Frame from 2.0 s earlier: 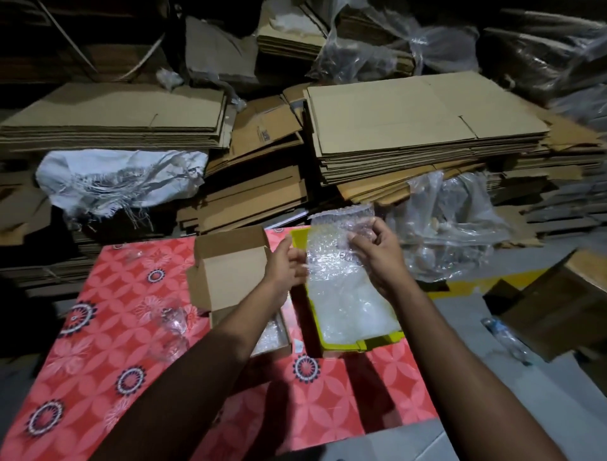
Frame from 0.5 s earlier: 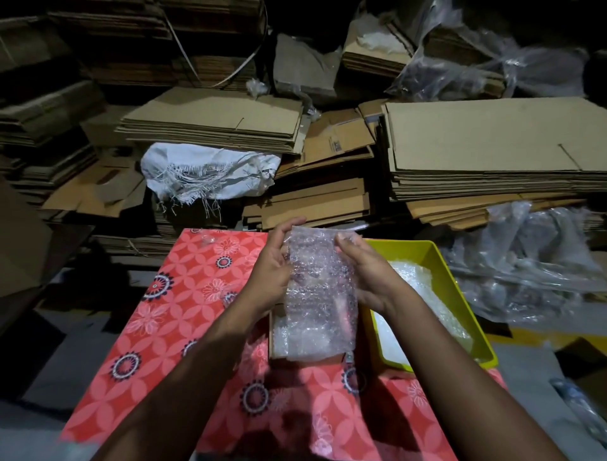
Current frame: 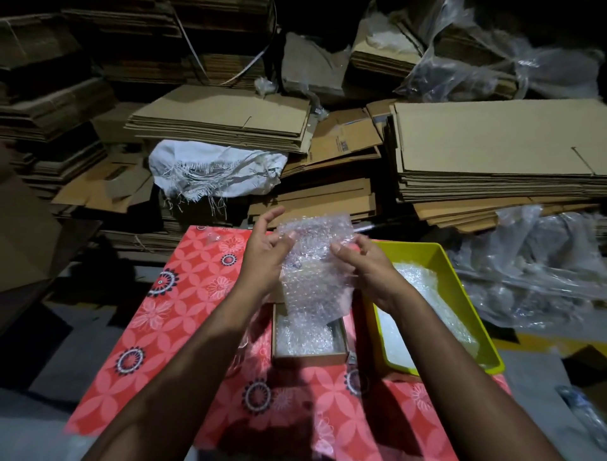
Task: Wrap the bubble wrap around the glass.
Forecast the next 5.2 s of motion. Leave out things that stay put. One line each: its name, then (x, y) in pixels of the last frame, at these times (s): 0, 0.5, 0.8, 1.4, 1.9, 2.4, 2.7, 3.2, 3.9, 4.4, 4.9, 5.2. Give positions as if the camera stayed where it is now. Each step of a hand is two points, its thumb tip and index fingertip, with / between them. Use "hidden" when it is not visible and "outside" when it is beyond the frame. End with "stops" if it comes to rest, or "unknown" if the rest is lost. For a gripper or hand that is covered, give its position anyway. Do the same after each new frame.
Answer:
small bubble wrap sheet: (316, 269) (320, 270) (325, 259) (320, 279) (326, 276) (321, 275) (321, 276) (317, 279) (306, 280) (288, 299) (270, 306) (256, 323)
left hand: (298, 234)/(285, 208) (308, 263)/(308, 256) (302, 257)/(304, 246) (304, 250)/(312, 245) (317, 255)/(317, 257) (318, 270)/(313, 250) (301, 274)/(307, 260) (301, 276)/(297, 274) (282, 285)/(288, 275) (283, 315)/(282, 306) (261, 319)/(258, 317) (250, 322)/(250, 323)
right hand: (330, 249)/(333, 244) (328, 255)/(327, 251) (336, 265)/(332, 252) (345, 270)/(337, 259) (350, 258)/(341, 255) (329, 269)/(316, 268) (336, 276)/(324, 265) (336, 263)/(334, 282) (333, 284)/(320, 276) (289, 302)/(292, 280) (270, 308)/(274, 294) (261, 327)/(255, 315)

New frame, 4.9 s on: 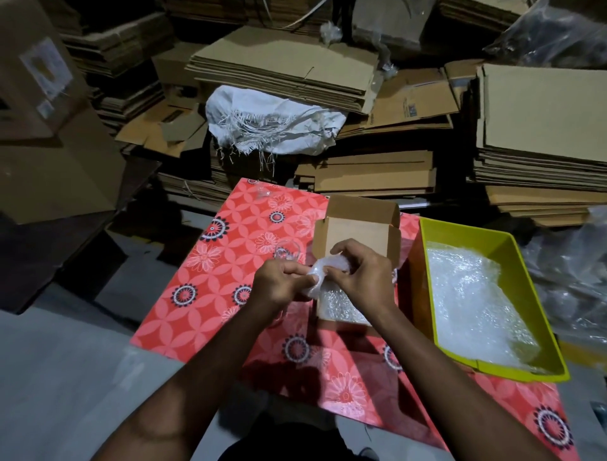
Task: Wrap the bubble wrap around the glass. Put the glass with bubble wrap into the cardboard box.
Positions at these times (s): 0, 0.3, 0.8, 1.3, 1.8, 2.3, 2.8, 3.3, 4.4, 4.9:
small bubble wrap sheet: (327, 270) (310, 283) (295, 290) (281, 279) (281, 285) (282, 286) (285, 284) hidden hidden hidden
clear bubble wrap sheet: hidden hidden hidden hidden hidden hidden hidden (462, 291) (460, 277) (398, 255)
left hand: (316, 280)/(313, 278) (304, 281)/(304, 282) (271, 296)/(284, 295) (288, 297)/(285, 271) (285, 301)/(282, 271) (287, 303)/(287, 272) (286, 304)/(284, 267) (357, 276)/(351, 250) (437, 252)/(435, 237) (396, 230)/(397, 233)
right hand: (327, 271)/(333, 258) (315, 288)/(311, 275) (301, 295)/(297, 287) (290, 280)/(292, 275) (302, 293)/(288, 283) (298, 301)/(293, 289) (309, 281)/(295, 275) (461, 279)/(472, 275) (457, 220)/(459, 222) (439, 320)/(458, 308)

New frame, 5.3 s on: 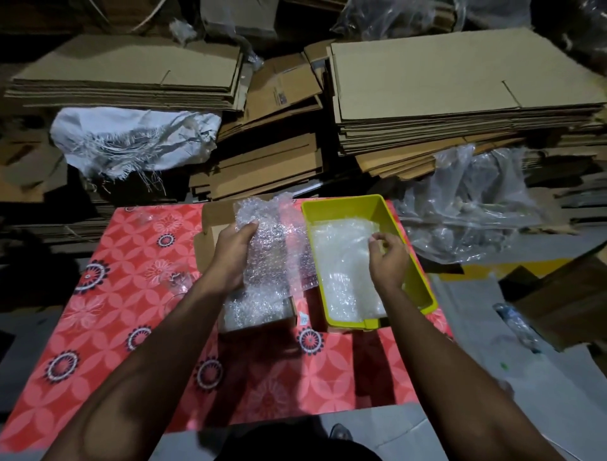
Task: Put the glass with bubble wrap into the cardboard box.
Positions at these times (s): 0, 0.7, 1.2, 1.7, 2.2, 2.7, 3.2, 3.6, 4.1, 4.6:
clear bubble wrap sheet: (273, 247) (395, 190) (321, 232) (288, 221) (263, 233) (253, 243) (243, 233) (234, 230) (237, 235) (246, 225)
clear bubble wrap sheet: (349, 268) (358, 262) (334, 284) stops
left hand: (257, 222)/(261, 225) (342, 242)/(316, 226) (319, 225)/(317, 226) (269, 196)/(268, 191) (225, 213)/(225, 203) (190, 219)/(211, 218) (203, 215)/(187, 184) (184, 199)/(177, 189) (202, 223)/(201, 224) (199, 238)/(194, 228)
right hand: (371, 240)/(370, 241) (398, 199)/(384, 208) (350, 224)/(341, 233) (318, 217)/(314, 216) (295, 211)/(285, 207) (293, 221)/(291, 222) (272, 223)/(283, 193) (265, 229)/(276, 205) (262, 223)/(266, 228) (279, 225)/(271, 221)

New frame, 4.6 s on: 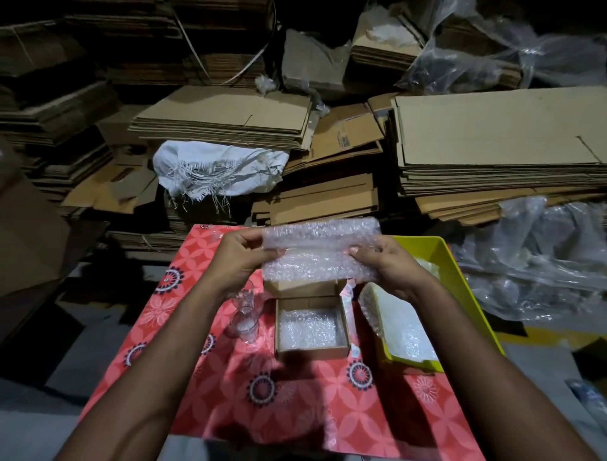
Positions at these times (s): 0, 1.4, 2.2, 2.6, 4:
clear bubble wrap sheet: (321, 250) (312, 264) (312, 254) (313, 252) (316, 266)
left hand: (282, 256)/(280, 247) (303, 265)/(303, 264) (276, 254)/(272, 251) (261, 252)/(273, 252) (321, 267)/(319, 263)
right hand: (351, 254)/(343, 249) (322, 263)/(324, 267) (340, 260)/(340, 248) (361, 251)/(348, 249) (320, 265)/(324, 262)

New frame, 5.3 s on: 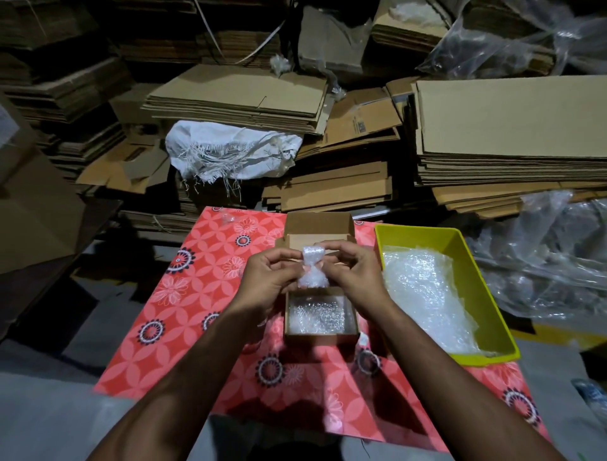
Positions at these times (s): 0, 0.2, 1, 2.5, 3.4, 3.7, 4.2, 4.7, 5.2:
clear bubble wrap sheet: (313, 267) (294, 277) (254, 285) (252, 306) (250, 305) (253, 307) (257, 307) stops
clear bubble wrap sheet: (424, 297) (424, 297) (424, 297) (424, 297) (424, 297) (424, 297) (424, 297) (413, 292) (367, 281)
left hand: (305, 269)/(304, 259) (278, 272)/(288, 269) (238, 319)/(234, 295) (260, 323)/(254, 294) (255, 326)/(256, 294) (256, 327)/(256, 294) (294, 291)/(304, 272) (389, 277)/(376, 272) (346, 263)/(347, 237)
right hand: (317, 263)/(317, 249) (302, 274)/(297, 268) (260, 289)/(259, 274) (269, 333)/(257, 311) (261, 324)/(263, 314) (271, 313)/(268, 309) (398, 270)/(396, 259) (420, 290)/(420, 284) (391, 273)/(383, 238)

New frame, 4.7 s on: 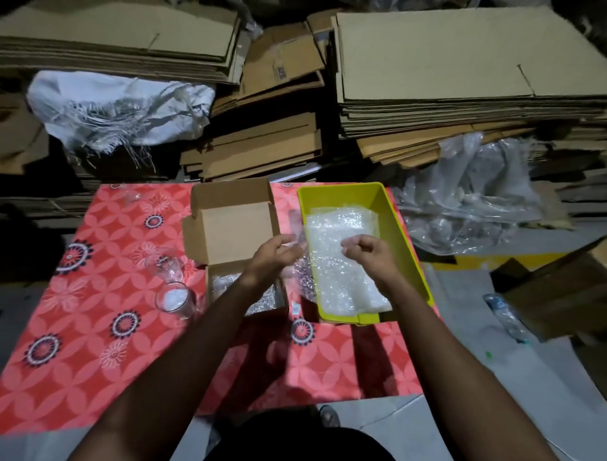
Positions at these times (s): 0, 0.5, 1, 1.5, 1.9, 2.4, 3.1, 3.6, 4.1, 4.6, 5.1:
clear bubble wrap sheet: (337, 257) (281, 257) (254, 264) (225, 277) (248, 249) (242, 242) (246, 246) (258, 205) (255, 184) (252, 203) (247, 220)
left hand: (307, 248)/(299, 241) (257, 239)/(255, 209) (197, 211)/(222, 227) (225, 260)/(226, 232) (227, 234)/(227, 210) (216, 210)/(195, 164) (195, 211)/(215, 165) (224, 163)/(228, 160) (191, 120)/(216, 132) (233, 173)/(225, 185) (198, 176)/(215, 178)
right hand: (344, 254)/(343, 247) (306, 245)/(293, 207) (278, 279)/(270, 252) (257, 265)/(254, 247) (265, 237)/(251, 216) (263, 219)/(262, 201) (299, 188)/(258, 187) (280, 151)/(280, 114) (263, 191)/(269, 180) (267, 185)/(258, 179) (289, 210)/(271, 205)

